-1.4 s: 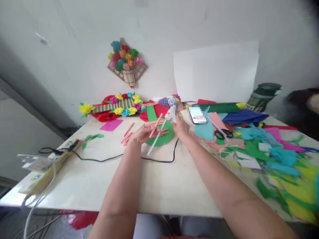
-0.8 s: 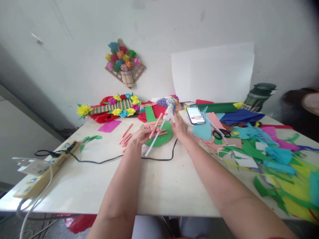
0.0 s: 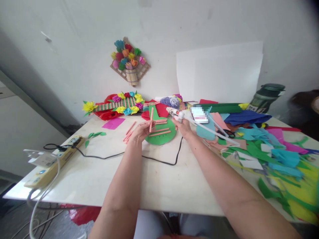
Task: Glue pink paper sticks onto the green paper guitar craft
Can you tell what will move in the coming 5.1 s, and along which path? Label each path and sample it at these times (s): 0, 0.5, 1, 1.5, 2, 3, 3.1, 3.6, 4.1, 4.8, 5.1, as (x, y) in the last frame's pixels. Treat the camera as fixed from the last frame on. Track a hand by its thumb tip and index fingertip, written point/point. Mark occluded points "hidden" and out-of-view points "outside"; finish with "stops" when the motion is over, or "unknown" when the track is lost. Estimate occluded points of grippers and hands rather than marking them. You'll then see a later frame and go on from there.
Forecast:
white hot glue gun: (176, 114) (171, 119) (170, 119) (170, 119) (170, 119) (175, 112) (175, 112) (174, 111) (175, 112) (176, 115) (172, 117)
pink paper stick: (152, 120) (151, 120) (151, 120) (152, 121) (153, 122) (160, 123) (161, 124) (162, 124) (161, 123) (152, 119) (151, 120)
left hand: (151, 123)/(153, 121) (151, 123)/(152, 123) (152, 123)/(153, 123) (152, 124)/(153, 123) (152, 124)/(154, 123) (159, 126)/(161, 127) (160, 128)/(162, 127) (162, 129)/(162, 128) (160, 127)/(162, 127) (151, 123)/(152, 122) (150, 123)/(152, 122)
right hand: (172, 119)/(172, 120) (166, 125)/(169, 128) (165, 126)/(168, 128) (164, 125)/(169, 129) (166, 124)/(168, 127) (175, 120)/(178, 113) (176, 120)/(178, 113) (177, 120)/(178, 112) (177, 120)/(179, 112) (171, 121)/(174, 124) (168, 123)/(170, 127)

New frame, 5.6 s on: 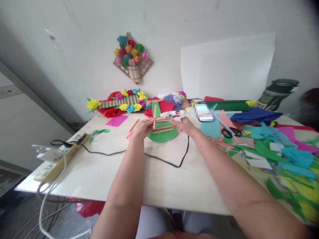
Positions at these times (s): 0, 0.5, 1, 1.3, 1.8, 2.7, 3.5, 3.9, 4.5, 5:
white hot glue gun: (174, 115) (175, 114) (177, 114) (179, 112) (178, 113) (178, 107) (177, 107) (174, 110) (182, 112) (178, 114)
pink paper stick: (155, 117) (156, 117) (156, 118) (151, 119) (159, 119) (170, 120) (171, 118) (168, 118) (157, 118) (157, 119)
left hand: (155, 120)/(156, 119) (156, 120)/(157, 119) (156, 121)/(157, 121) (152, 121)/(152, 121) (158, 122)/(159, 122) (171, 124)/(170, 124) (172, 122)/(170, 123) (169, 121)/(169, 120) (157, 121)/(157, 120) (157, 122)/(158, 120)
right hand: (170, 122)/(174, 125) (170, 121)/(175, 124) (171, 120)/(175, 124) (173, 118)/(176, 122) (175, 118)/(179, 116) (181, 116)/(183, 107) (181, 115)/(181, 107) (179, 117)/(179, 109) (178, 118)/(179, 120) (174, 120)/(176, 124)

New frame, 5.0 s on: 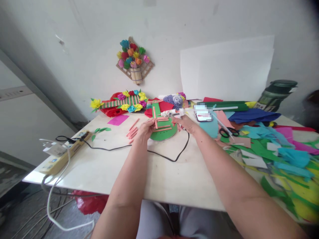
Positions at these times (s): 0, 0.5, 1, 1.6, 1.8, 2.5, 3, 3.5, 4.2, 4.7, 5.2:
white hot glue gun: (176, 113) (175, 113) (175, 112) (176, 111) (175, 112) (173, 114) (173, 114) (172, 115) (171, 116) stops
left hand: (155, 120)/(156, 119) (156, 120)/(157, 119) (156, 121)/(158, 120) (157, 121)/(158, 121) (156, 121)/(158, 121) (154, 120)/(156, 120) (154, 120)/(155, 120) (153, 120)/(154, 119) (151, 119)/(152, 119) (150, 119)/(151, 119) (150, 119)/(150, 119)
right hand: (171, 119)/(174, 122) (170, 119)/(174, 122) (170, 117)/(176, 122) (170, 116)/(176, 121) (170, 116)/(175, 121) (169, 119)/(174, 123) (168, 120)/(175, 124) (168, 121)/(176, 125) (168, 122)/(175, 126) stops

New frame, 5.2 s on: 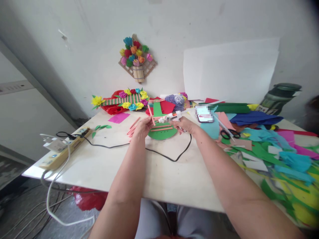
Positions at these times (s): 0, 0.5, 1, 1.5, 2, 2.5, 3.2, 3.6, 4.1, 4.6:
white hot glue gun: (172, 118) (173, 117) (172, 118) (172, 118) (174, 117) (184, 109) (189, 110) (187, 112) (185, 112) (184, 112)
pink paper stick: (152, 115) (152, 115) (151, 115) (151, 115) (150, 114) (152, 113) (159, 117) (162, 121) stops
left hand: (151, 118)/(151, 118) (151, 117)/(152, 117) (151, 118)/(151, 117) (151, 118)/(151, 117) (150, 117)/(150, 116) (152, 116)/(152, 115) (156, 119)/(156, 119) (158, 121)/(159, 122) stops
right hand: (169, 123)/(175, 127) (169, 124)/(174, 127) (168, 125)/(174, 127) (169, 124)/(174, 128) (170, 122)/(176, 127) (183, 111)/(180, 117) (184, 112)/(183, 115) (179, 115)/(179, 115) stops

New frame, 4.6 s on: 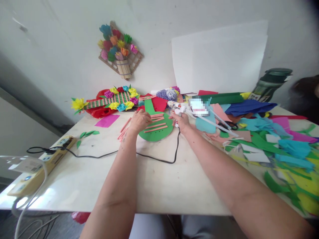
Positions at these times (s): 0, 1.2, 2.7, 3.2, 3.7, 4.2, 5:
white hot glue gun: (178, 108) (179, 108) (175, 109) (171, 111) stops
left hand: (151, 121)/(152, 123) (152, 122)/(152, 124) (137, 118)/(136, 113) (141, 121)/(136, 116) (145, 123)/(138, 116) (146, 123)/(139, 116) (152, 121)/(143, 114)
right hand: (171, 113)/(171, 113) (171, 113)/(172, 114) (169, 115)/(169, 114) (166, 117)/(167, 118) stops

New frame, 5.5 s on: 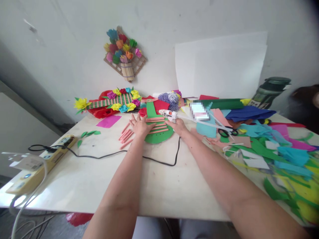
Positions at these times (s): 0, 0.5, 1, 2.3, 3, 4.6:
left hand: (154, 124)/(147, 117) (154, 124)/(146, 117) (154, 124)/(146, 117) (144, 123)/(139, 117) (147, 125)/(142, 119) (139, 115)/(139, 115)

